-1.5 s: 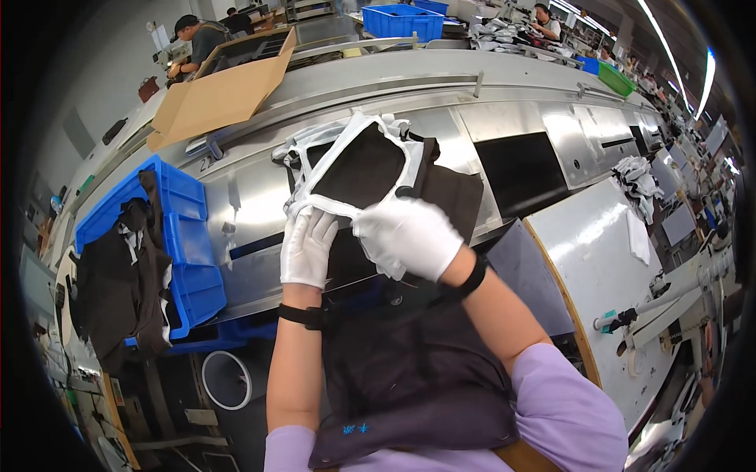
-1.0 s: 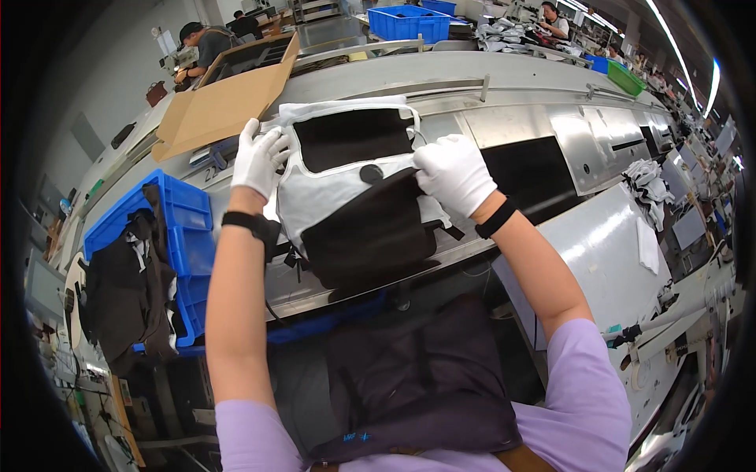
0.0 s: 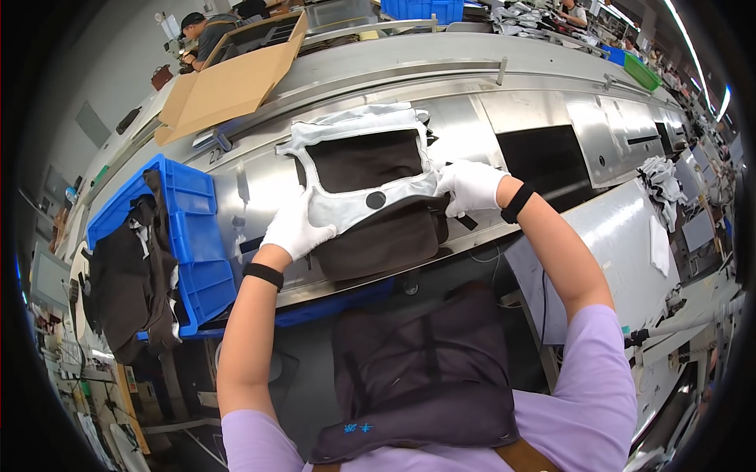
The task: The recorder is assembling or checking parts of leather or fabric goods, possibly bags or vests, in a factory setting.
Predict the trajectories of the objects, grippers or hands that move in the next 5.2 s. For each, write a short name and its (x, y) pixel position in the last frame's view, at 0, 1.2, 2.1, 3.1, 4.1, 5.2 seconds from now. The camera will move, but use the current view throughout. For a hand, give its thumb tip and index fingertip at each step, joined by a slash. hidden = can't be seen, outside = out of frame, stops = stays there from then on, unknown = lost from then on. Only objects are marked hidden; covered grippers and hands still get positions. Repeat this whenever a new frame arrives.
brown bag shell with white lining: (124, 287) (124, 287) (123, 293) hidden (180, 354) (300, 385)
left hand: (330, 230)/(308, 187) (347, 247)/(350, 229) (145, 310)/(140, 307) unknown
right hand: (453, 211)/(445, 200) (453, 188)/(446, 183) (421, 213)/(418, 209) (344, 404)/(327, 382) (289, 415)/(288, 404) (308, 348)/(304, 341)

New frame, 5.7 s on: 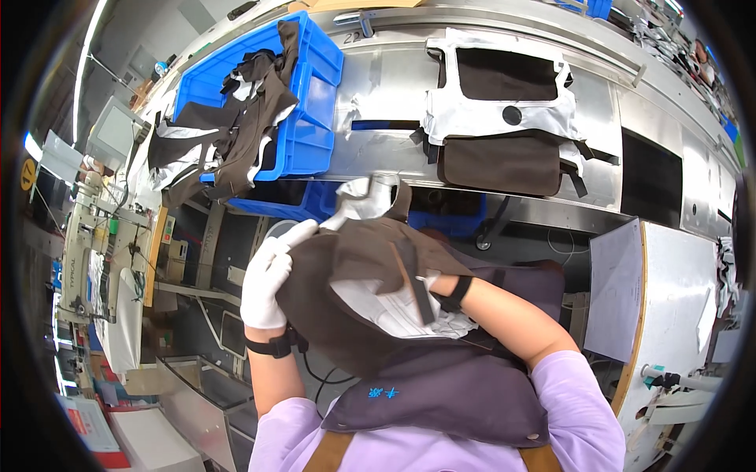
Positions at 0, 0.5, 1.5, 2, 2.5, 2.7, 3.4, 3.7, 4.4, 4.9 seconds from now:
brown bag shell with white lining: (360, 283) (396, 284) (374, 275) (399, 308) (381, 281) (417, 294) (423, 296) (416, 300) (428, 321) (444, 291)
left hand: (285, 258)/(299, 243) (316, 258)/(297, 241) (303, 258)/(327, 251) (381, 328)/(401, 301) (272, 225)/(315, 229) (363, 276)/(373, 279) (426, 257)/(419, 247) (400, 225)/(388, 227) (392, 260)/(399, 262) (394, 349)/(400, 316)
right hand: (371, 265)/(365, 247) (417, 310)/(405, 312) (452, 331)/(442, 326) (415, 371)/(408, 368) (493, 313)/(492, 314) (494, 314)/(492, 313) (479, 330)/(477, 327) (479, 326)/(483, 326) (434, 284)/(423, 263) (465, 253)/(454, 236)

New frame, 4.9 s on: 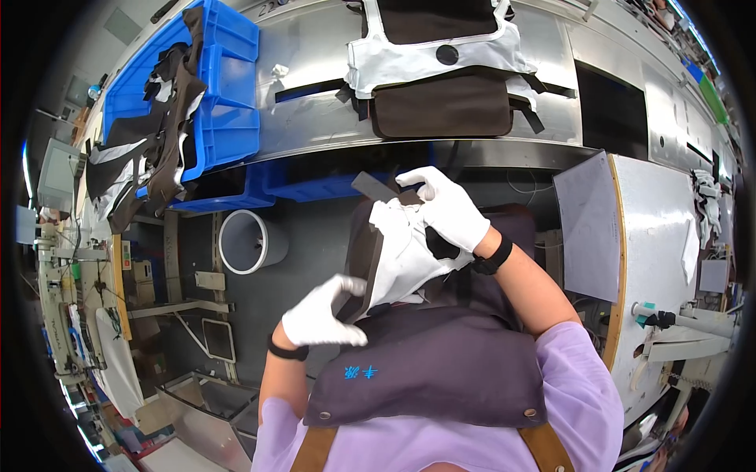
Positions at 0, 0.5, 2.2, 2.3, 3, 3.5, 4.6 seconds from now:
brown bag shell with white lining: (402, 254) (381, 239) (345, 199) (342, 207) (387, 41) (423, 68) (490, 8)
left hand: (361, 326)/(360, 289) (283, 246)/(307, 255) (245, 260)/(266, 236) (244, 260)/(265, 234) (367, 120)/(377, 89) (476, 163)/(466, 138) outside
right hand: (417, 209)/(403, 193) (434, 175)/(415, 170) (424, 209)/(425, 222) (420, 213)/(424, 223) (455, 104)/(457, 100) (499, 52)/(510, 40) outside

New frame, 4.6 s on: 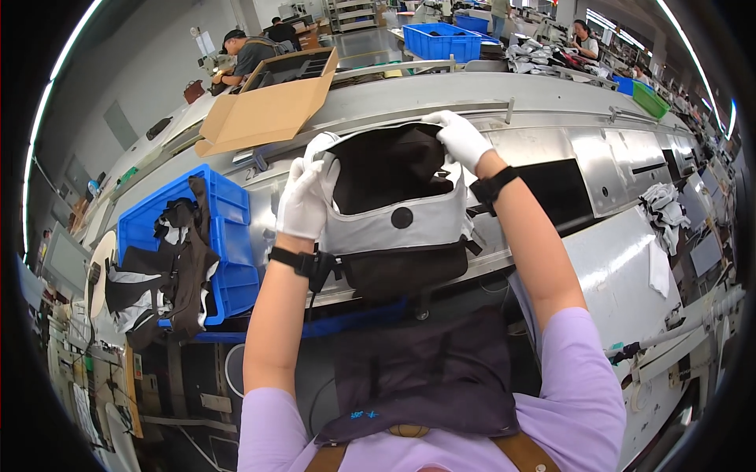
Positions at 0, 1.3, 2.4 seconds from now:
brown bag shell with white lining: (396, 212) (378, 209) (374, 203)
left hand: (312, 169)/(312, 166) (344, 171)/(342, 145) (149, 217)/(156, 213)
right hand: (441, 132)/(434, 126) (380, 178)/(367, 167) (332, 264)/(326, 257)

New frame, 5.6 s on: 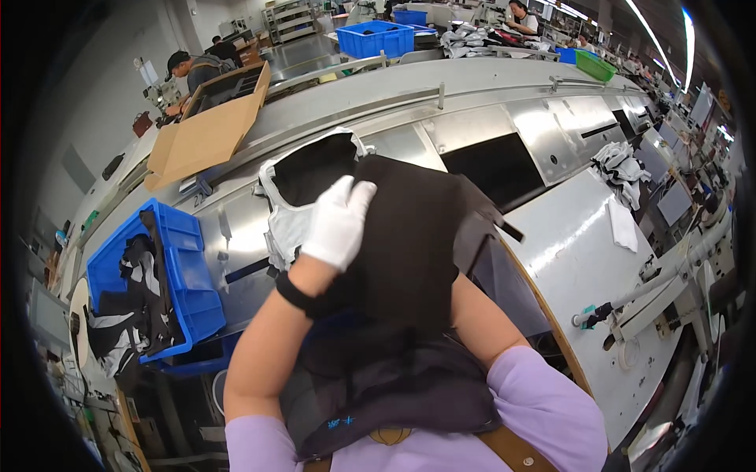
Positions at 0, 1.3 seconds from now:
left hand: (377, 196)/(370, 200) (256, 280)/(267, 274)
right hand: (399, 216)/(386, 196) (512, 157)/(479, 144)

